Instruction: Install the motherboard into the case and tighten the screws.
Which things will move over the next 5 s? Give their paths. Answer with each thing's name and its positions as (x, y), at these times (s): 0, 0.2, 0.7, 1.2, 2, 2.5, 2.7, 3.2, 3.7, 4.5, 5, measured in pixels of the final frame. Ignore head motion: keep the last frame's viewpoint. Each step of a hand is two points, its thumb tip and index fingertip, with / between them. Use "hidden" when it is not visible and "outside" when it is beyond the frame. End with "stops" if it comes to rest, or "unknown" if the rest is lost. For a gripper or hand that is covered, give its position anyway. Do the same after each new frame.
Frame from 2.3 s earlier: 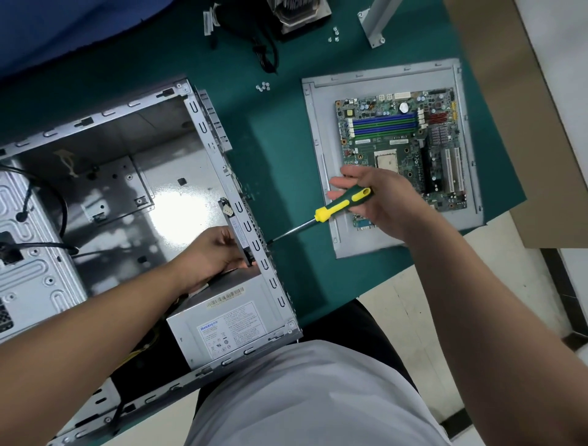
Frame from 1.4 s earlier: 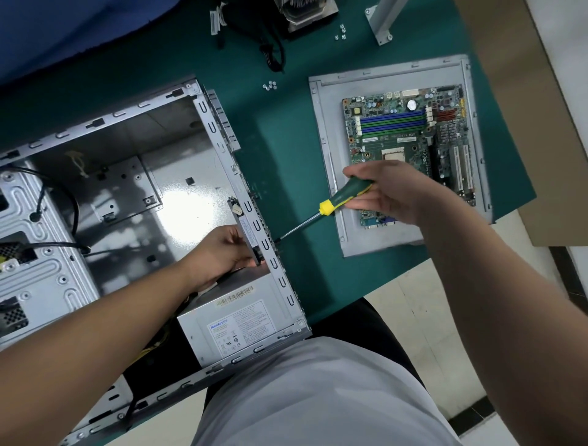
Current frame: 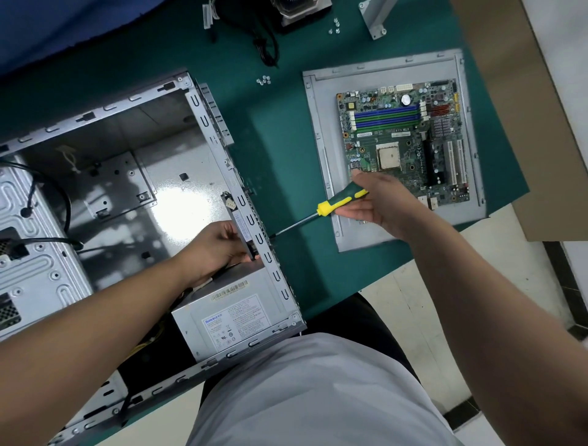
yellow and green screwdriver: (324, 209) (326, 210) (350, 185) (306, 148) (269, 219) (269, 219) (269, 219) (269, 219) (269, 219) (269, 219) (299, 179)
left hand: (247, 253)/(255, 251) (246, 252)/(254, 252) (235, 255)/(242, 257) (217, 250)/(227, 255) (236, 269)/(250, 272) (245, 286)/(253, 286) (244, 286)/(252, 282) (234, 261)/(235, 275) (243, 260)/(245, 265) (244, 252)/(250, 257) (242, 246)/(237, 262)
right hand: (352, 174)/(349, 188) (352, 169)/(357, 187) (376, 176)/(372, 183) (317, 167)/(330, 162) (262, 257)/(249, 240) (247, 276)/(246, 265) (260, 271)/(252, 263) (242, 245)/(236, 238) (241, 243)/(238, 227) (230, 243)/(253, 227) (295, 192)/(310, 174)

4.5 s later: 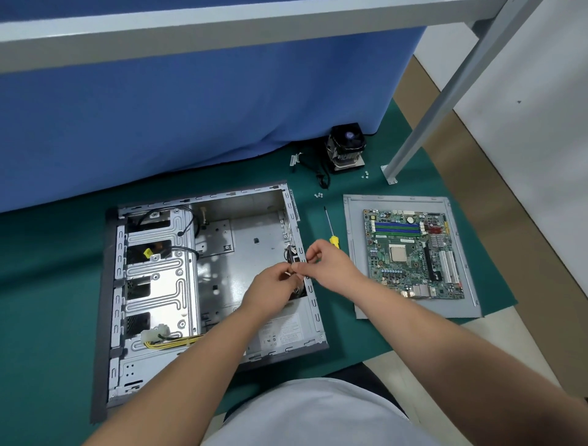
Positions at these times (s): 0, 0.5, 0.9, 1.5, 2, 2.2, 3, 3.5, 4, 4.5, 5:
yellow and green screwdriver: (334, 240) (339, 237) (357, 222) (367, 224) (366, 227) stops
open metal computer case: (210, 290) (210, 290) (210, 290) (210, 290) (219, 287) (223, 284) (221, 282) (232, 256) (240, 254) (247, 253) (255, 260)
left hand: (300, 273)/(302, 277) (300, 268)/(293, 282) (305, 268)/(301, 279) (310, 270)/(302, 281) (297, 274)/(290, 270) (237, 278)/(231, 255) (201, 280)/(219, 232) (197, 238)/(235, 191) (209, 251)/(225, 211) (166, 290)/(140, 250) (169, 266)/(156, 236)
right hand: (291, 267)/(307, 261) (332, 256)/(344, 247) (357, 242)/(362, 237) (361, 241)/(375, 226) (289, 212)/(296, 185) (287, 213)/(289, 173) (318, 198)/(299, 191) (344, 243)/(335, 232) (338, 255)/(337, 243) (317, 220)/(313, 210) (333, 248)/(329, 239)

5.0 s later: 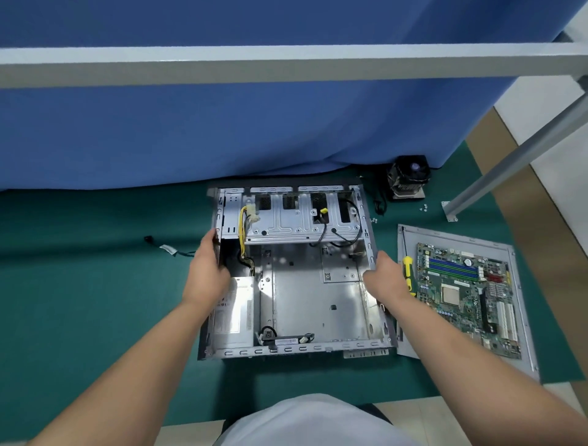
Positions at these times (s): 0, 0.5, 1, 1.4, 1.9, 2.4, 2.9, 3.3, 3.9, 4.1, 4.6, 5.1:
green motherboard: (466, 297) (466, 297) (466, 297) (466, 297) (466, 297) (461, 298) (469, 301) (487, 288) (350, 255) (322, 256) (269, 277) (266, 320)
left hand: (219, 262)/(213, 232) (215, 253)/(204, 249) (207, 233)/(209, 231) (217, 230)/(215, 216) (451, 282)/(453, 282) (436, 312)/(419, 310) (440, 304)/(437, 307) (469, 280)/(438, 281) (328, 256)/(335, 256) (291, 265)/(297, 257) (238, 275)/(244, 280) (237, 294)/(267, 306)
right hand: (375, 275)/(373, 265) (374, 274)/(375, 267) (372, 272)/(374, 266) (366, 269)/(373, 265) (486, 281)/(493, 275) (497, 322)/(515, 321) (504, 322)/(523, 325) (526, 316)/(542, 318) (398, 267)/(415, 259) (370, 263)/(388, 254) (323, 336)/(300, 301) (288, 373)/(288, 338)

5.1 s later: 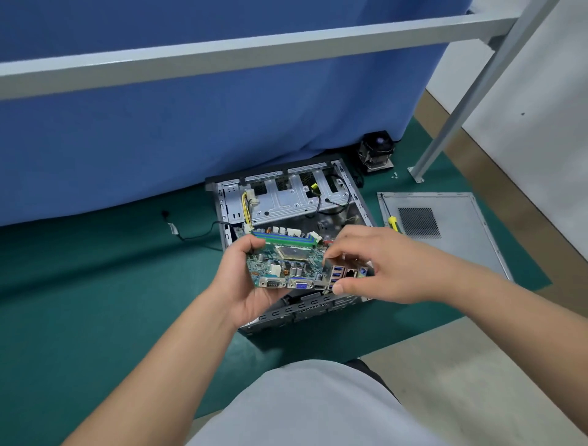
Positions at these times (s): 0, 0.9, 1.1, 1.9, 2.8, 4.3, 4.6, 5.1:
green motherboard: (301, 260) (318, 261) (316, 257) (314, 252) (311, 250) (318, 261) (321, 256) (320, 261)
left hand: (271, 247)/(299, 250) (283, 252)/(287, 257) (268, 243)/(265, 241) (271, 240)/(257, 218) (266, 244)/(254, 218) (268, 243)/(257, 219) (318, 257)/(315, 245) (307, 259)/(283, 247)
right hand: (335, 286)/(326, 263) (344, 274)/(334, 262) (334, 271)/(325, 258) (339, 268)/(323, 259) (333, 267)/(319, 266) (334, 286)/(332, 289) (343, 271)/(346, 272) (344, 269)/(345, 270)

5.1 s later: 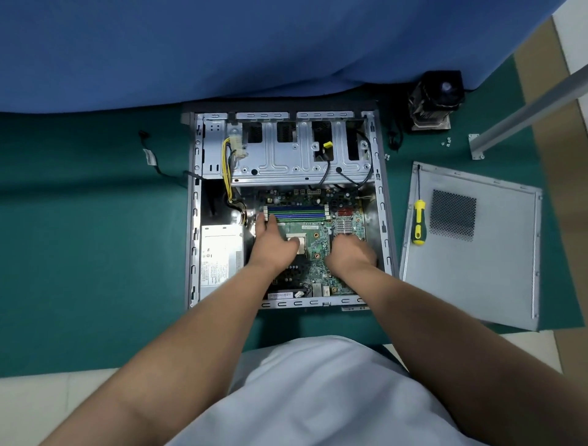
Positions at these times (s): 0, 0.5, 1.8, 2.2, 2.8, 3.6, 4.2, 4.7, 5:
left hand: (295, 239)/(273, 214) (293, 221)/(289, 202) (223, 206)/(228, 171) (225, 205)/(229, 171) (238, 238)/(232, 210) (241, 269)/(235, 235) (289, 225)/(285, 203) (275, 226)/(261, 210) (275, 229)/(263, 211)
right hand: (337, 258)/(338, 260) (335, 254)/(338, 259) (329, 220)/(328, 218) (324, 225)/(331, 211) (326, 258)/(336, 236) (325, 267)/(345, 271) (323, 231)/(327, 211) (321, 212)/(328, 214) (327, 217)/(327, 215)

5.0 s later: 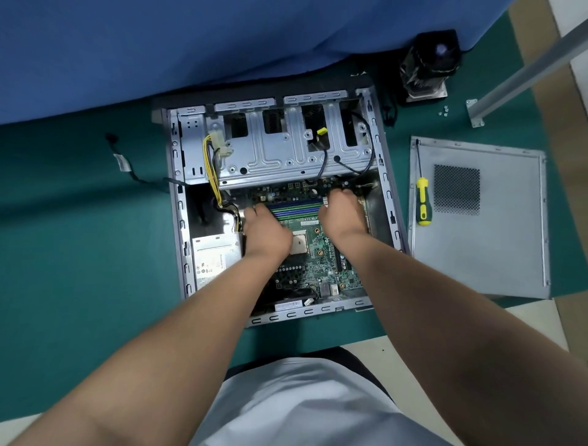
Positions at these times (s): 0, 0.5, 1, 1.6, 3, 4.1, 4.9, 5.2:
left hand: (278, 229)/(262, 210) (290, 250)/(276, 207) (290, 269)/(303, 224) (271, 217)/(284, 202) (234, 186)/(237, 158) (236, 187)/(238, 157) (326, 131)/(315, 99) (328, 132)/(312, 98)
right hand: (332, 209)/(332, 206) (329, 217)/(329, 196) (355, 252)/(322, 222) (331, 221)/(331, 203) (330, 210)/(331, 193) (297, 256)/(295, 227) (401, 141)/(401, 141) (398, 142)/(399, 139)

